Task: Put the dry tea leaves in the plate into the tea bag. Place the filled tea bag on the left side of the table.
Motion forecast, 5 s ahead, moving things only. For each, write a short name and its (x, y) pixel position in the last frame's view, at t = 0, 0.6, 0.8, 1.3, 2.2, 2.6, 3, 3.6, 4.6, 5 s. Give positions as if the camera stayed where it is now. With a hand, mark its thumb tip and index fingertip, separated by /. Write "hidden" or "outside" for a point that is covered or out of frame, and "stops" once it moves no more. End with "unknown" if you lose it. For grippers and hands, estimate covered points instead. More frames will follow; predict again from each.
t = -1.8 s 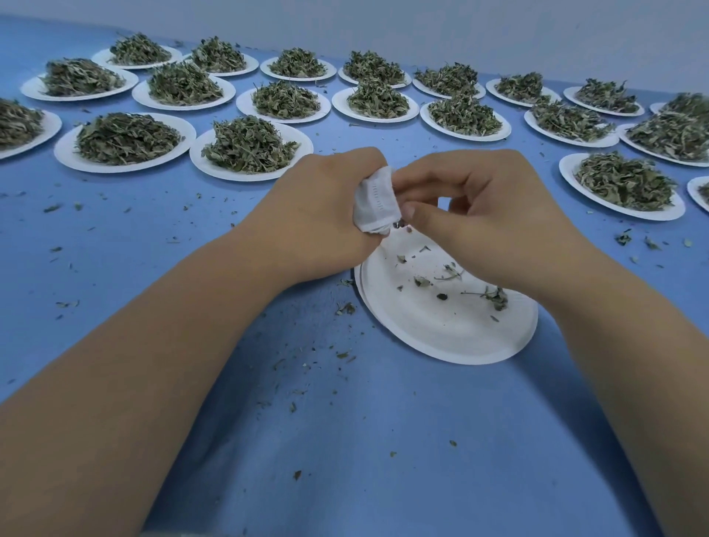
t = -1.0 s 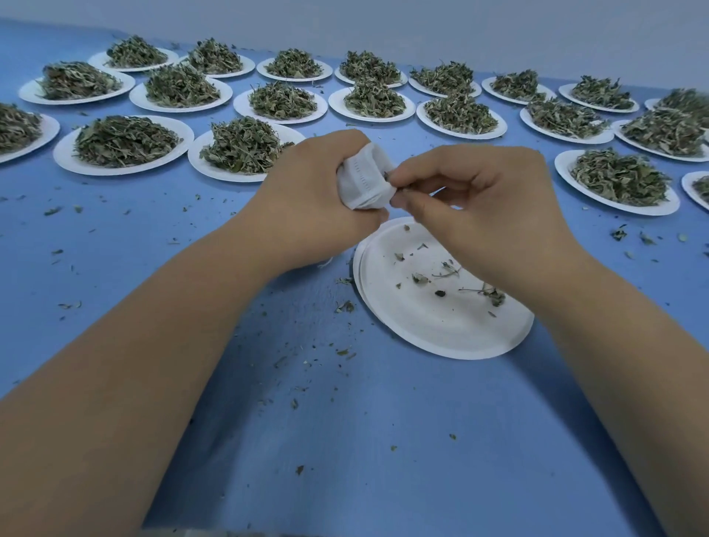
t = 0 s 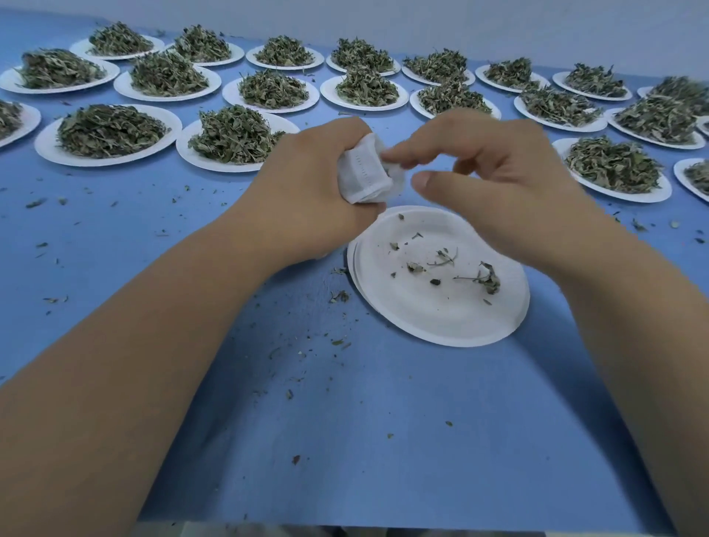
filled white tea bag: (367, 172) (377, 195) (379, 196) (377, 196) (371, 189) (378, 196) (376, 198) (374, 190) (348, 134) outside
pinch of dry tea leaf scraps: (483, 278) (461, 270) (432, 245) (389, 252) (392, 255) (401, 190) hidden hidden hidden hidden
left hand: (381, 195)/(370, 168) (382, 218)/(373, 194) (381, 220)/(373, 193) (379, 219)/(374, 193) (374, 211)/(366, 184) (377, 214)/(370, 195) (377, 214)/(368, 199) (387, 202)/(383, 181) (368, 148)/(364, 112) (57, 52)/outside
right hand: (414, 176)/(388, 159) (471, 276)/(456, 273) (434, 255)/(421, 241) (394, 260)/(389, 253) (404, 256)/(390, 261) (407, 190)/(393, 192) (390, 198)/(391, 193) (427, 234)/(363, 204) (439, 163)/(415, 86) (31, 243)/(25, 103)

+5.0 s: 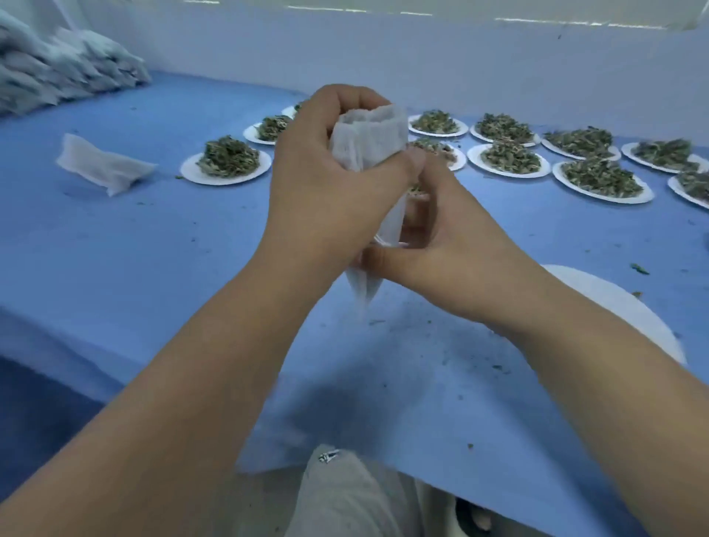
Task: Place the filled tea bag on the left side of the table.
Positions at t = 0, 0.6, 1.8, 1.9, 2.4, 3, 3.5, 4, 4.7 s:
filled white tea bag: (372, 177) outside (35, 204) (35, 204) (35, 204) (35, 204) (35, 204) hidden hidden
white paper plate of tea leaves: (226, 165) (226, 165) (226, 165) (226, 165) (239, 167) (232, 159) (333, 145) (578, 268) (598, 329)
heap of dry tea leaves: (227, 157) (227, 157) (227, 157) (227, 157) (238, 160) (232, 151) (336, 134) (584, 256) (602, 320)
left hand: (418, 155)/(390, 106) outside (170, 172)/(168, 154) (177, 172)/(174, 156) (195, 176)/(171, 160) (181, 164)/(160, 157) (282, 160)/(262, 150) (497, 258)/(503, 250) (573, 278)/(577, 285)
right hand: (354, 250)/(371, 174) outside (243, 142)/(254, 136) (248, 138)/(260, 134) (265, 137)/(273, 154) (270, 143)/(261, 151) (376, 124)/(374, 123) (703, 275)/(677, 270) outside

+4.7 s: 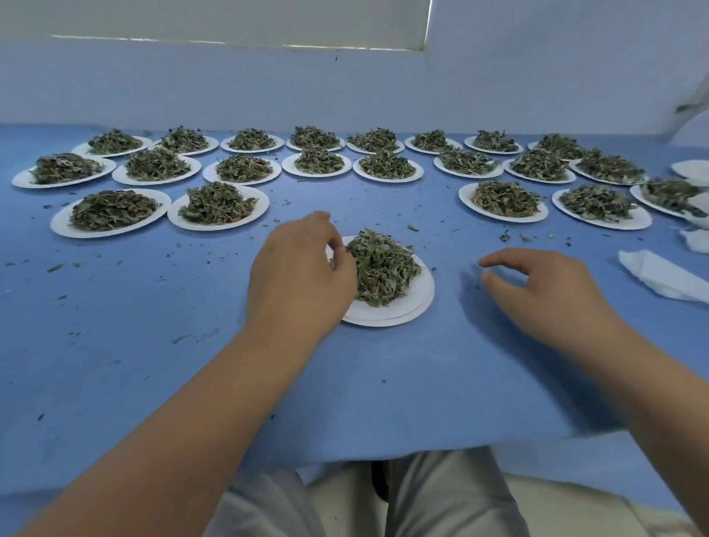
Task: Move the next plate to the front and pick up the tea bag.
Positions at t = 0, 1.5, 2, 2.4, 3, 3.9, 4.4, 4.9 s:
white drawstring tea bag: (667, 276) (547, 219) (459, 159) (267, 161) (199, 196) (245, 205) (252, 215) (247, 215)
left hand: (333, 246)/(339, 251) (498, 230)/(488, 212) (400, 124)/(401, 165) (271, 102)/(261, 129) (237, 171)/(230, 134) (259, 188)/(274, 183) (256, 195)/(285, 187) (224, 184)/(245, 192)
right hand: (486, 270)/(477, 264) (570, 192)/(578, 178) (525, 176)/(514, 146) (300, 141)/(265, 87) (271, 169)/(261, 166) (287, 210)/(279, 184) (299, 208)/(298, 206) (284, 207)/(301, 217)

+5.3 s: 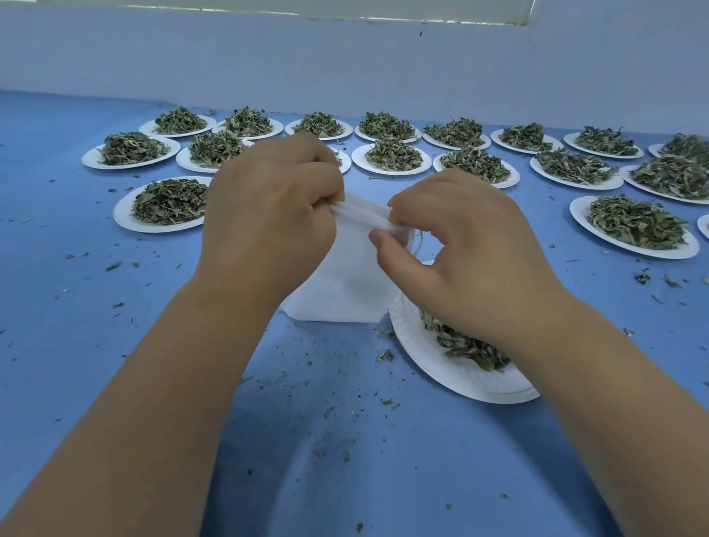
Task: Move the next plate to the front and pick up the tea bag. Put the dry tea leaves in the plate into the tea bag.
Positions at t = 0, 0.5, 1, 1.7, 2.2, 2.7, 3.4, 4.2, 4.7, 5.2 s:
white drawstring tea bag: (347, 261) (365, 261) (345, 229) (274, 211) (350, 217) (384, 244) (408, 255) (414, 271) (408, 257) (417, 267)
heap of dry tea leaves: (466, 335) (466, 335) (466, 335) (466, 335) (466, 335) (476, 317) (471, 265) (470, 270) (473, 262) (468, 265)
left hand: (302, 195)/(327, 205) (333, 208)/(351, 220) (326, 214)/(358, 213) (407, 252)/(370, 121) (350, 230)/(332, 220) (370, 262)/(378, 235) (391, 269)/(394, 245) (406, 283)/(411, 254) (427, 274)/(398, 255) (409, 287)/(402, 262)
right hand: (382, 229)/(400, 249) (396, 212)/(361, 215) (352, 247)/(345, 226) (354, 215)/(346, 210) (375, 204)/(375, 199) (454, 336)/(426, 292) (446, 277)/(446, 259) (438, 281)/(426, 274) (450, 269)/(442, 264) (441, 276)/(433, 252)

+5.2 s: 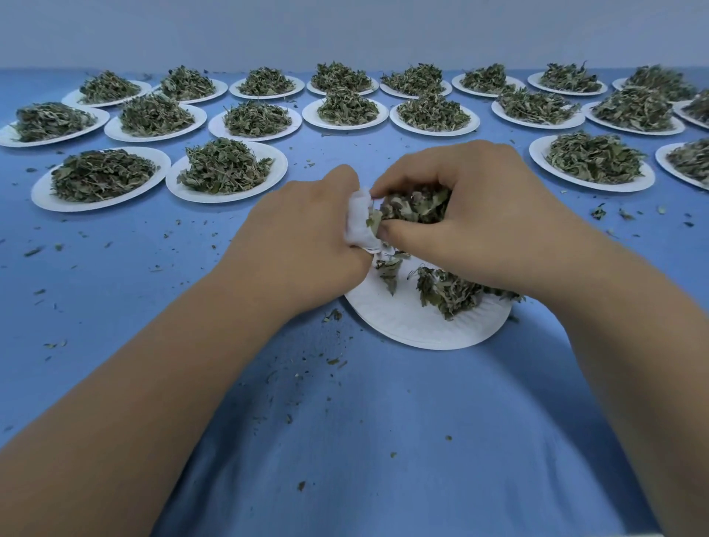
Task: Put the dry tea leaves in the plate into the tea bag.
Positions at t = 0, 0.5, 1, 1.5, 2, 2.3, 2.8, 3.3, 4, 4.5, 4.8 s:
white drawstring tea bag: (361, 220) (356, 225) (389, 233) (373, 216) (367, 215) (363, 215) (382, 225) (389, 174) (389, 175) (378, 182) (367, 170)
heap of dry tea leaves: (408, 210) (404, 216) (414, 212) (417, 224) (400, 232) (395, 237) (432, 266) stops
left hand: (355, 242)/(345, 217) (356, 238)/(346, 229) (365, 238)/(381, 206) (360, 226)/(353, 208) (359, 227)/(355, 211) (355, 223)/(359, 209) (384, 220)/(400, 154) (389, 190)/(382, 145) (377, 206)/(375, 188) (380, 197)/(371, 170) (365, 199)/(357, 176)
right hand: (380, 225)/(369, 199) (384, 229)/(365, 208) (406, 223)/(409, 186) (438, 212)/(417, 178) (387, 215)/(386, 193) (394, 206)/(377, 204) (400, 218)/(387, 174) (401, 192)/(401, 168) (402, 195)/(410, 187) (379, 193)/(381, 188) (382, 207)/(377, 188)

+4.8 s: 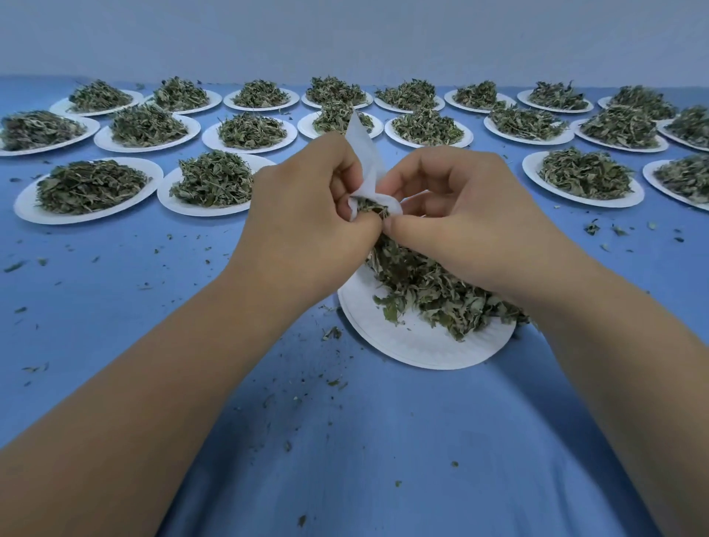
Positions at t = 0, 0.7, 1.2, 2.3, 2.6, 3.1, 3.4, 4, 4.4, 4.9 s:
white drawstring tea bag: (368, 186) (385, 199) (379, 194) (374, 194) (370, 186) (379, 186) (381, 189) (372, 190) (370, 192) (383, 198)
left hand: (365, 214)/(357, 192) (379, 216)/(376, 190) (363, 200)/(342, 164) (380, 205)/(379, 162) (380, 199)/(369, 154) (369, 184)/(367, 171) (371, 185)/(373, 185) (367, 191)/(365, 168) (367, 189)/(364, 167) (384, 198)/(385, 183)
right hand: (382, 223)/(379, 204) (392, 210)/(389, 203) (377, 220)/(379, 206) (393, 202)/(386, 188) (389, 184)/(385, 187) (404, 173)/(397, 182) (404, 175)/(395, 188) (400, 181)/(398, 190) (391, 203)/(387, 166) (393, 197)/(397, 176)

